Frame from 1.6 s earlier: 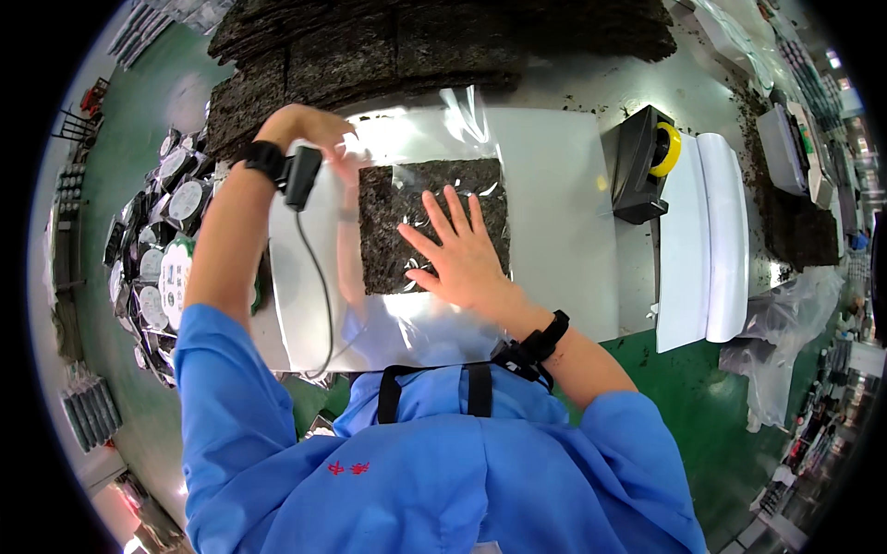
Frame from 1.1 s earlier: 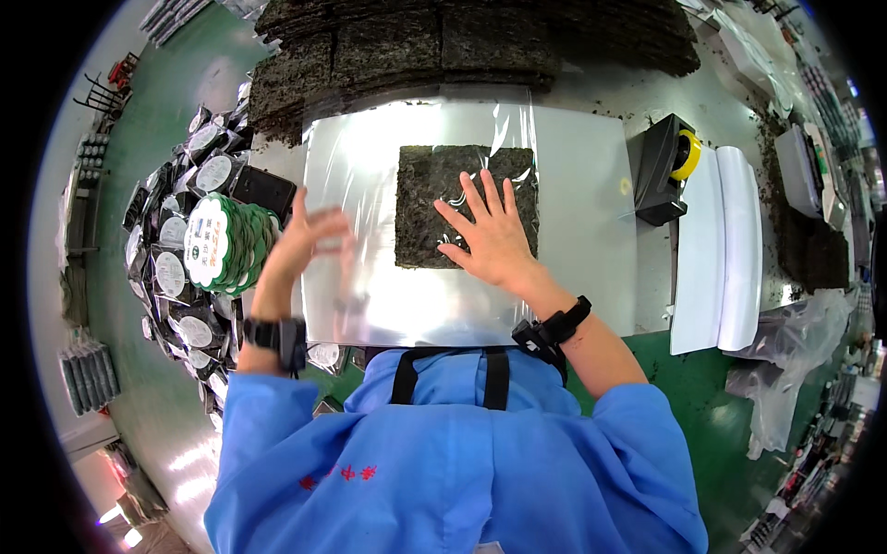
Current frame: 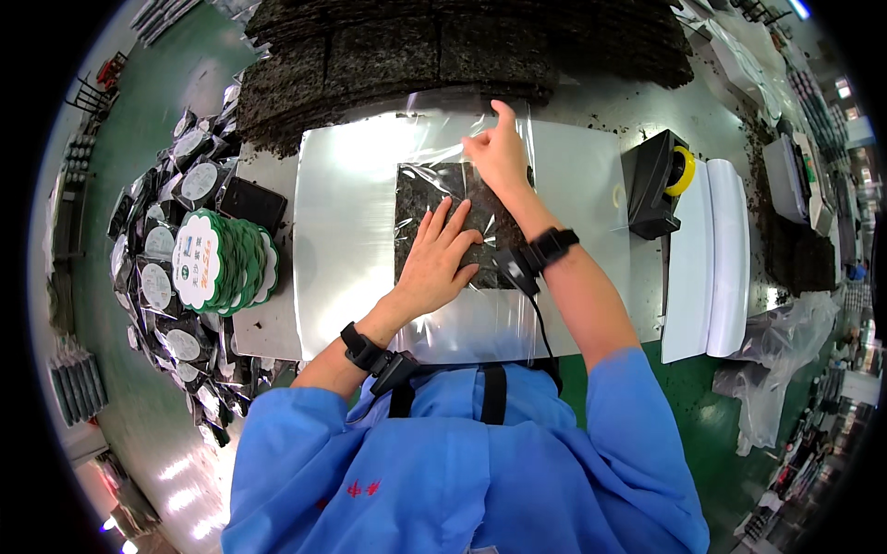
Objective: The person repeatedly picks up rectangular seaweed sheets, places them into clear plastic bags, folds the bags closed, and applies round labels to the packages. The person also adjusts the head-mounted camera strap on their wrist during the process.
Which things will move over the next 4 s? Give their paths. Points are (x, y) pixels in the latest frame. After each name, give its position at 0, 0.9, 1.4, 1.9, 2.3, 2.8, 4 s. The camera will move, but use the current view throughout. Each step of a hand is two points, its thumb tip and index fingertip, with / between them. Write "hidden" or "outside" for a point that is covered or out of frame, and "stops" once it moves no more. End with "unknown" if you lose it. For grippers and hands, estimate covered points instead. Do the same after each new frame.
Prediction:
seaweed stack in clear plastic wrap: (463, 226) (463, 226) (463, 226) (463, 226) (463, 226) (463, 226) (465, 268)
left hand: (474, 267)/(477, 241) (465, 263)/(471, 241) (466, 262)/(472, 241) (473, 263)/(479, 241) (473, 264)/(479, 241) (473, 266)/(483, 230) (444, 295)/(465, 282)
right hand: (468, 148)/(496, 112) (654, 215)/(683, 214) (688, 208)/(682, 210) (668, 233)/(665, 229) (561, 226)/(560, 230) (524, 222)/(549, 215) (506, 304)/(501, 289)

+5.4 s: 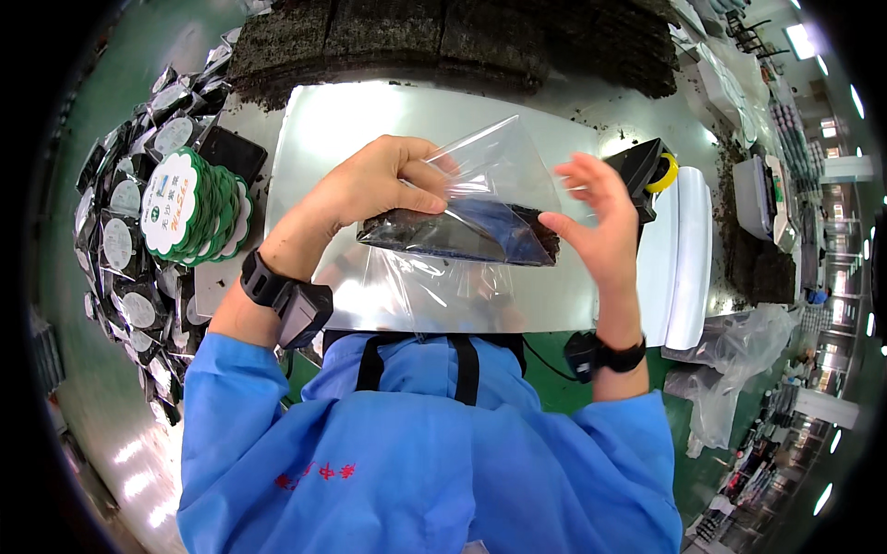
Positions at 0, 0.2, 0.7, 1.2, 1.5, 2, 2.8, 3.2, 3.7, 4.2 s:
seaweed stack in clear plastic wrap: (459, 231) (460, 251) (462, 230) (470, 212) (465, 206) (470, 202) (444, 170) (447, 168) (442, 167) (438, 164)
black tape dispenser with yellow roll: (644, 176) (644, 176) (644, 176) (644, 176) (644, 176) (644, 176) (623, 172) (626, 172) (645, 160) (645, 160)
left hand: (440, 211)/(451, 176) (437, 232)/(448, 207) (433, 201)/(452, 185) (446, 231)/(492, 213) (444, 219)/(488, 199) (442, 204)/(484, 178) (399, 148)/(420, 114) (407, 152)/(428, 117) (410, 160)/(434, 123) (432, 149)/(426, 119)
right hand: (542, 214)/(554, 167) (509, 185)/(485, 173) (528, 214)/(528, 197) (558, 204)/(548, 189) (495, 230)/(513, 170) (474, 212)/(506, 163) (630, 209)/(654, 208) (646, 220)/(642, 218) (499, 185)/(494, 197) (476, 197)/(503, 153)

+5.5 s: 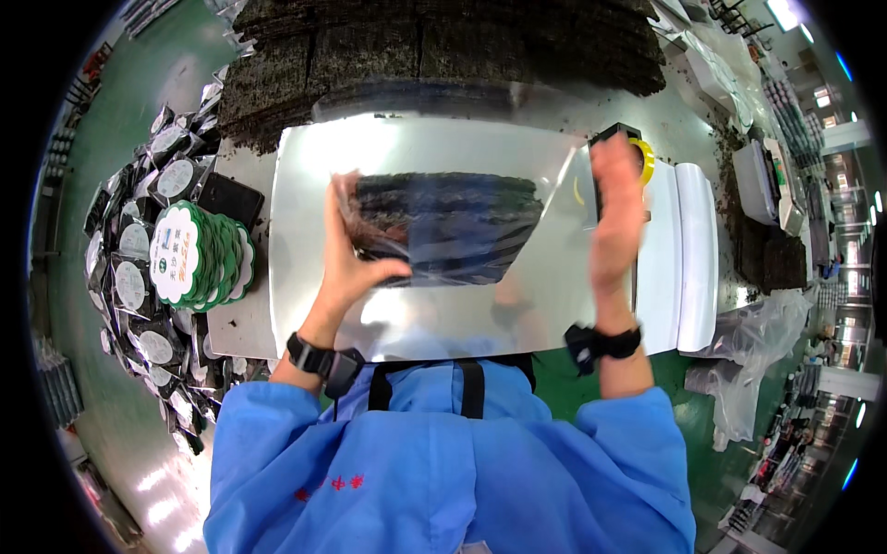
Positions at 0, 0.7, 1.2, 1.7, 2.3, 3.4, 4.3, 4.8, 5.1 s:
seaweed stack in clear plastic wrap: (441, 227) (449, 236) (453, 227) (462, 239) (460, 239) (468, 242) (472, 203) (467, 202) (464, 199)
left hand: (408, 250)/(346, 173) (432, 283)/(346, 226) (427, 271)/(395, 209) (424, 274)/(453, 258) (443, 216)/(449, 168) (450, 282)/(497, 244) (427, 205)/(460, 170) (425, 201)/(454, 164) (431, 198)/(458, 161)
right hand: (591, 221)/(603, 164) (504, 260)/(565, 178) (507, 246)/(508, 231) (505, 286)/(513, 262) (518, 235)/(534, 189) (527, 237)/(519, 229) (647, 210)/(647, 211) (629, 230)/(624, 226) (537, 231)/(527, 236)

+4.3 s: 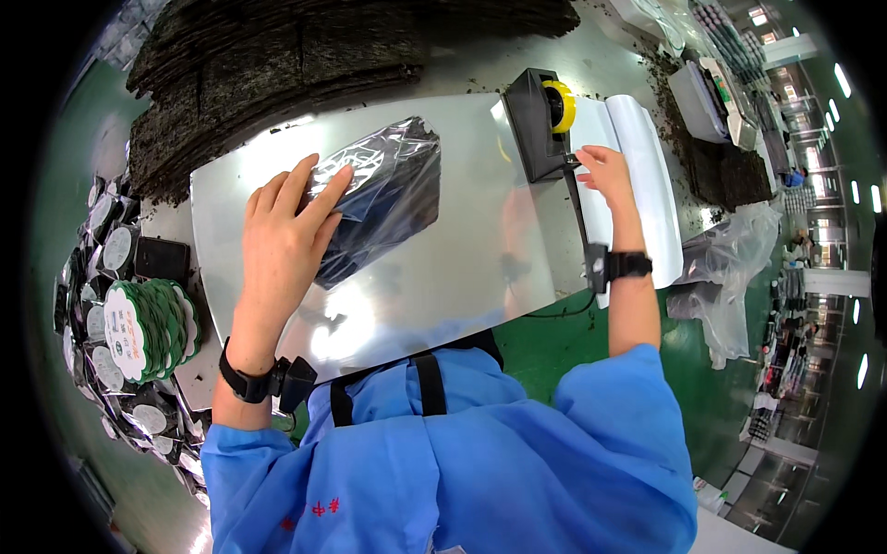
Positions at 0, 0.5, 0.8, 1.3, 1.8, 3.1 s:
seaweed stack in clear plastic wrap: (367, 201) (362, 201) (357, 199) (362, 197) (372, 234) (358, 243)
left hand: (324, 216)/(344, 170) (320, 212)/(336, 166) (324, 208)/(339, 163) (325, 188)/(323, 150) (323, 189)/(328, 167) (286, 219)/(289, 205)
right hand: (578, 152)/(579, 154) (565, 176)/(559, 174) (455, 206)/(447, 213) (438, 216)/(450, 222) (633, 254)/(655, 251) (731, 307)/(726, 308)

